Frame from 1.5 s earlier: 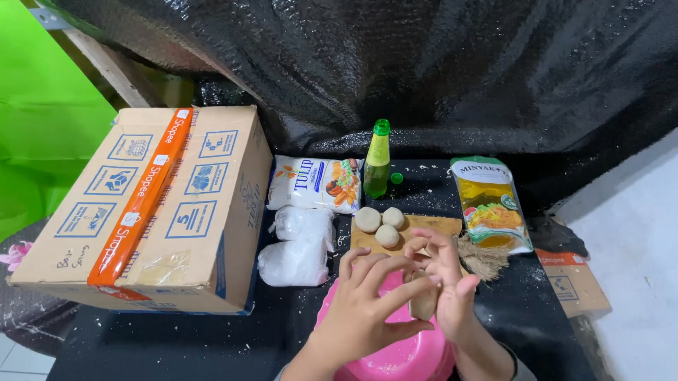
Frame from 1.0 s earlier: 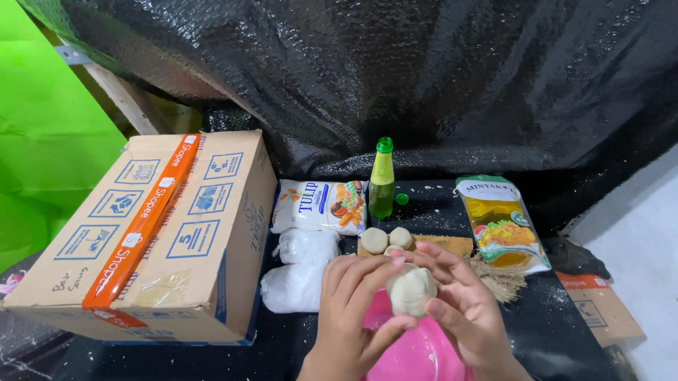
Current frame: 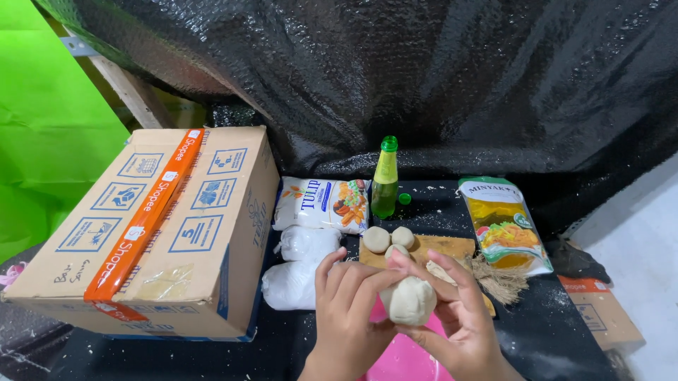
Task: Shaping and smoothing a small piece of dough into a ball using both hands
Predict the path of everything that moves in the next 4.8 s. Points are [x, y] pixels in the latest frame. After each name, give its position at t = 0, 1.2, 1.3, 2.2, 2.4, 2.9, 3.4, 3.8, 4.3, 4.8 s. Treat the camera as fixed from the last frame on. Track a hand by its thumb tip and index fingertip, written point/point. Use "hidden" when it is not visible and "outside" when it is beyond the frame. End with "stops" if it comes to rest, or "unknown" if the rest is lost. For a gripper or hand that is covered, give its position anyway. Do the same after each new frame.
large pale dough ball: [410, 301] [391, 313] [391, 315] [391, 320] [393, 322] [402, 326] [401, 321] [402, 325] [403, 331] [403, 338]
left hand: [411, 293]/[399, 274] [422, 314]/[407, 285] [425, 320]/[406, 288] [419, 310]/[394, 295] [421, 312]/[398, 295] [420, 329]/[400, 303] [413, 318]/[398, 302] [413, 328]/[398, 304] [410, 329]/[399, 311] [417, 326]/[400, 316]
right hand: [403, 325]/[428, 254] [412, 311]/[388, 290] [411, 312]/[389, 294] [425, 341]/[423, 290] [401, 364]/[402, 301] [394, 360]/[408, 301] [394, 347]/[400, 303] [396, 355]/[403, 298] [394, 366]/[407, 309] [395, 372]/[403, 323]

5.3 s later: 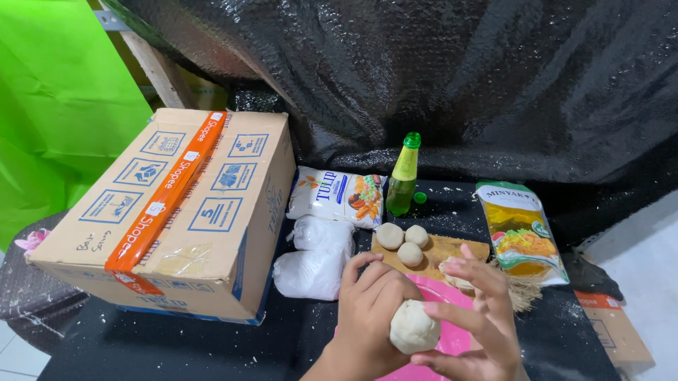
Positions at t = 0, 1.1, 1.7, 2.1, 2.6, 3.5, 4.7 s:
large pale dough ball: [415, 327] [414, 323] [420, 321] [421, 322] [421, 324] [420, 324] [409, 313]
left hand: [435, 342]/[412, 308] [434, 312]/[411, 301] [442, 317]/[417, 302] [436, 316]/[416, 301] [435, 319]/[416, 301] [438, 323]/[416, 301] [425, 297]/[407, 294]
right hand: [411, 356]/[427, 308] [417, 360]/[420, 307] [421, 351]/[423, 305] [422, 342]/[426, 297] [422, 346]/[427, 298] [424, 346]/[427, 299] [429, 327]/[439, 279]

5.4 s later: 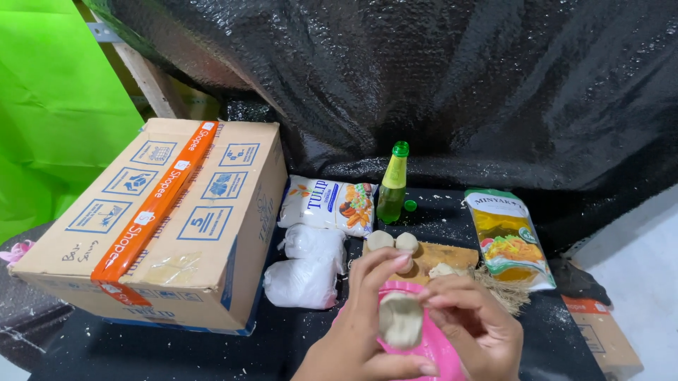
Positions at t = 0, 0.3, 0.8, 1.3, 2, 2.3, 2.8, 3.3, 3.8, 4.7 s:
large pale dough ball: [400, 320] [420, 372] [426, 368] [418, 345] [404, 307] [406, 303] [393, 313] [408, 311] [410, 305] [415, 327]
left hand: [431, 363]/[408, 260] [399, 306]/[417, 243] outside/[450, 351] outside/[444, 373] [412, 325]/[407, 288] [409, 345]/[398, 267] [410, 333]/[383, 283] [414, 324]/[407, 291] [401, 338]/[392, 277] [409, 357]/[395, 309]
right hand: [432, 307]/[427, 307] [426, 301]/[418, 293] [518, 297]/[524, 289] [520, 302]/[531, 293] [414, 330]/[413, 272] [409, 331]/[417, 276] [399, 336]/[405, 292] [427, 318]/[412, 277] [408, 339]/[420, 280] [417, 360]/[422, 299]

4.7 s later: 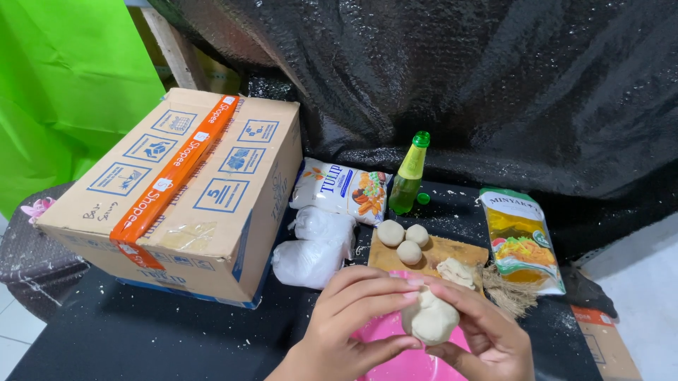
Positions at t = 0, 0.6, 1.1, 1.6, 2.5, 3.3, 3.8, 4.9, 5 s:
large pale dough ball: [430, 316] [430, 308] [433, 305] [429, 308] [432, 315] [427, 314] [420, 297] [399, 344] [402, 346]
left hand: [423, 344]/[414, 296] [418, 344]/[417, 288] [424, 364]/[424, 284] [423, 357]/[419, 279] [429, 345]/[422, 284] [426, 340]/[419, 287] [421, 311]/[416, 280] [419, 348]/[411, 323] [422, 350]/[412, 325]
right hand: [426, 350]/[437, 290] [425, 330]/[434, 296] [430, 329]/[442, 296] [428, 332]/[450, 285] [415, 334]/[439, 288] [414, 340]/[428, 288] [421, 323]/[494, 232] [402, 367]/[418, 255] [399, 368]/[419, 257]

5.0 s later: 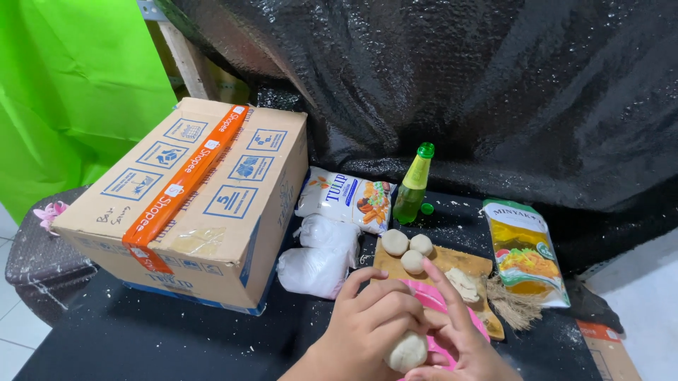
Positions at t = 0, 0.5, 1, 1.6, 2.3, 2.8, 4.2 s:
large pale dough ball: [407, 351] [399, 357] [406, 335] [417, 352] [425, 354] [427, 364] [416, 344]
left hand: [428, 353]/[417, 330] [419, 372]/[410, 332] [428, 339]/[405, 309] [428, 358]/[415, 325] [432, 344]/[424, 332] [439, 347]/[434, 338] [439, 346]/[440, 299]
right hand: [404, 375]/[423, 265] [414, 372]/[423, 260] [403, 355]/[428, 255] [400, 375]/[390, 332] [396, 379]/[392, 336] [401, 379]/[387, 333] [417, 362]/[412, 339]

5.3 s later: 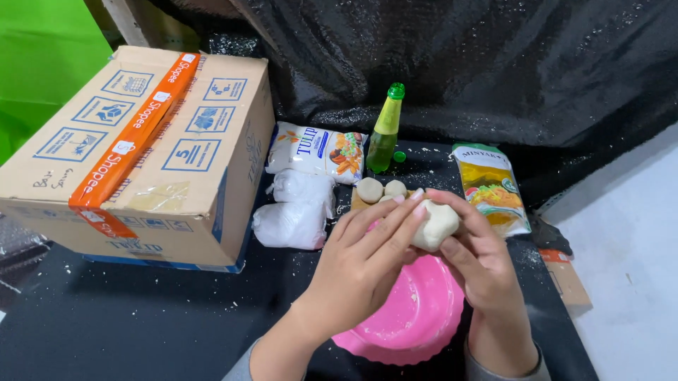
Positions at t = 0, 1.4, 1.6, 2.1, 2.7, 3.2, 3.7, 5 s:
large pale dough ball: [432, 224] [432, 245] [469, 243] [449, 250] [412, 267] [399, 248] [409, 240] [417, 252]
left hand: [405, 245]/[423, 213] [431, 280]/[426, 216] [428, 288]/[428, 232] [425, 279]/[439, 246] [413, 269]/[419, 247] [410, 255]/[404, 225] [409, 262]/[408, 202] [420, 253]/[411, 228]
right hand: [445, 240]/[435, 195] [424, 242]/[417, 213] [522, 205]/[457, 230] [476, 202]/[437, 193] [446, 251]/[414, 193] [412, 266]/[385, 221] [397, 270]/[409, 213] [405, 281]/[407, 218]

